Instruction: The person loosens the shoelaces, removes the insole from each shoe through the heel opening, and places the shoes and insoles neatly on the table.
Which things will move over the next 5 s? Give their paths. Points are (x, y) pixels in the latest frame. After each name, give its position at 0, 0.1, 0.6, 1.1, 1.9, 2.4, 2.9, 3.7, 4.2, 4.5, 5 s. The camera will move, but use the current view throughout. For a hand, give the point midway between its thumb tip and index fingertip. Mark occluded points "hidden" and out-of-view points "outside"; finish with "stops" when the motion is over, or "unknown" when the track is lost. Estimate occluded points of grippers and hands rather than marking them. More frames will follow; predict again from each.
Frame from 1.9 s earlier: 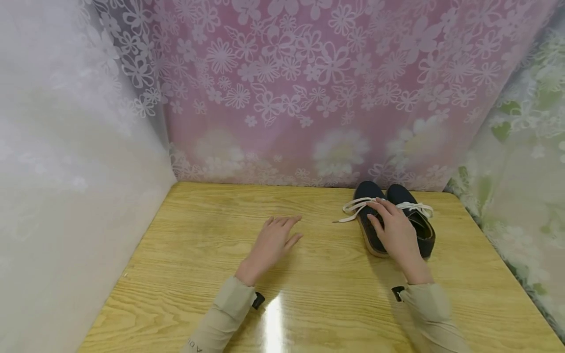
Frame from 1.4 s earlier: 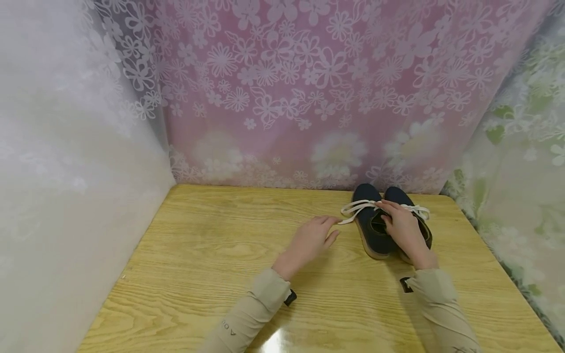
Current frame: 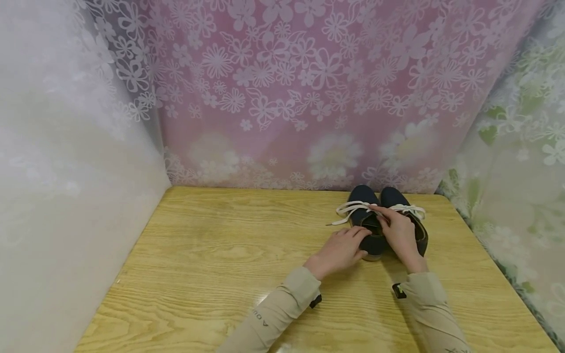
navy shoe with white laces: (367, 222) (367, 222) (361, 224) (353, 228) (345, 234) (340, 236) (339, 237) (340, 236) (338, 240) (332, 244) (327, 246)
navy shoe with white laces: (407, 223) (407, 223) (407, 223) (407, 223) (407, 223) (402, 226) (401, 227) (395, 221) (395, 222) (396, 222) (401, 227)
white shoelace: (356, 207) (356, 207) (350, 208) (345, 212) (340, 217) (336, 219) (343, 224) (345, 227) (343, 231) (339, 239) (333, 241)
left hand: (375, 242) (375, 242) (367, 241) (354, 244) (342, 247) (333, 250) (337, 241) (342, 237) (337, 240) (328, 243) (323, 244)
right hand: (379, 211) (378, 212) (370, 213) (363, 218) (354, 226) (346, 229) (362, 222) (399, 214) (395, 215) (396, 214) (336, 231)

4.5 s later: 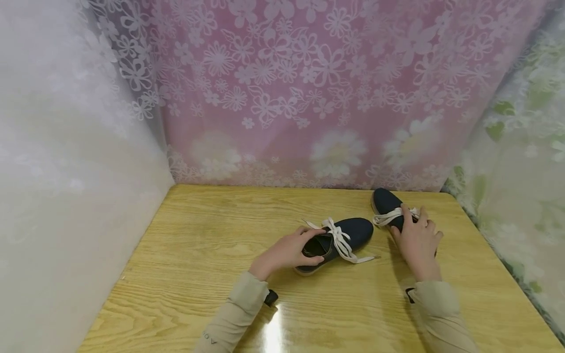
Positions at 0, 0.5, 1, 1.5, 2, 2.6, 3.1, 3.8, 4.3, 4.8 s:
navy shoe with white laces: (334, 244) (329, 246) (330, 245) (330, 245) (329, 248) (319, 252) (312, 256) (308, 262) stops
white shoelace: (340, 239) (334, 241) (334, 240) (332, 241) (330, 243) (319, 249) (311, 255) (303, 258) stops
left hand: (330, 243) (324, 244) (328, 244) (329, 245) (326, 246) (315, 249) (306, 252) stops
right hand: (400, 214) (339, 231) (338, 235) (337, 235) (336, 237) (331, 242) (323, 253) (311, 258) stops

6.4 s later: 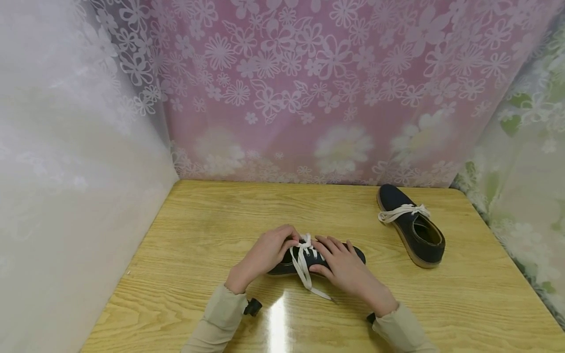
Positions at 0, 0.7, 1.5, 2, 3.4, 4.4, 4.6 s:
left hand: (305, 242) (302, 243) (304, 247) (304, 241) (296, 232) (303, 234) (292, 224)

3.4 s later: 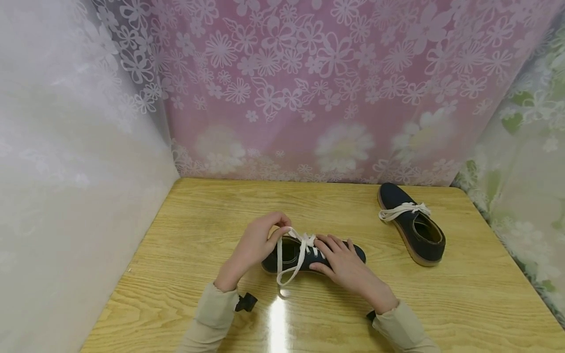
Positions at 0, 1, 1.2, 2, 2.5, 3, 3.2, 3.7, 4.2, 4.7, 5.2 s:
left hand: (296, 230) (303, 232) (293, 222) (307, 238) (300, 226) (307, 243) (304, 232) (295, 229) (309, 248) (304, 226) (297, 217)

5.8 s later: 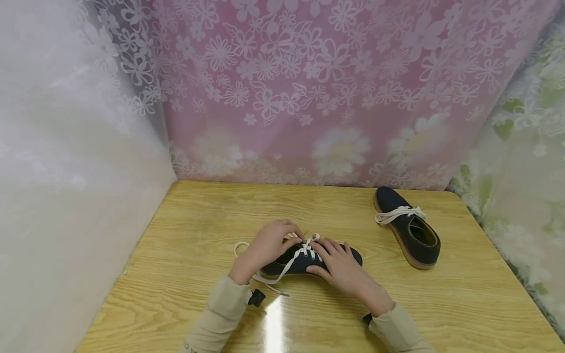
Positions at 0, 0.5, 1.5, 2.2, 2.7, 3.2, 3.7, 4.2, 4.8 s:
left hand: (309, 240) (312, 247) (311, 241) (314, 248) (311, 251) (314, 252) (316, 248) (304, 247) (304, 225)

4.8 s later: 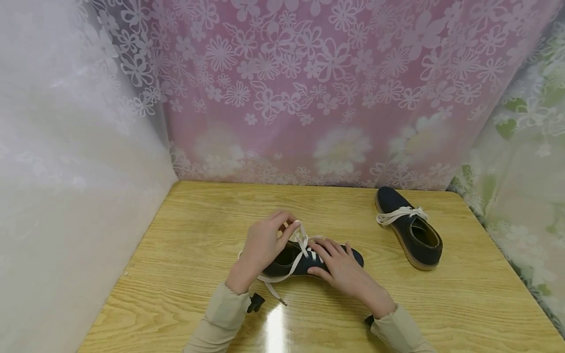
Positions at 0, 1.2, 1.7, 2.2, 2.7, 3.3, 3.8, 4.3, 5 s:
white shoelace: (302, 243) (300, 242) (303, 245) (305, 249) (298, 242) (304, 247) (313, 252) (285, 242) (308, 258)
left hand: (305, 226) (300, 216) (303, 223) (316, 236) (292, 210) (305, 221) (326, 248) (288, 206) (314, 251)

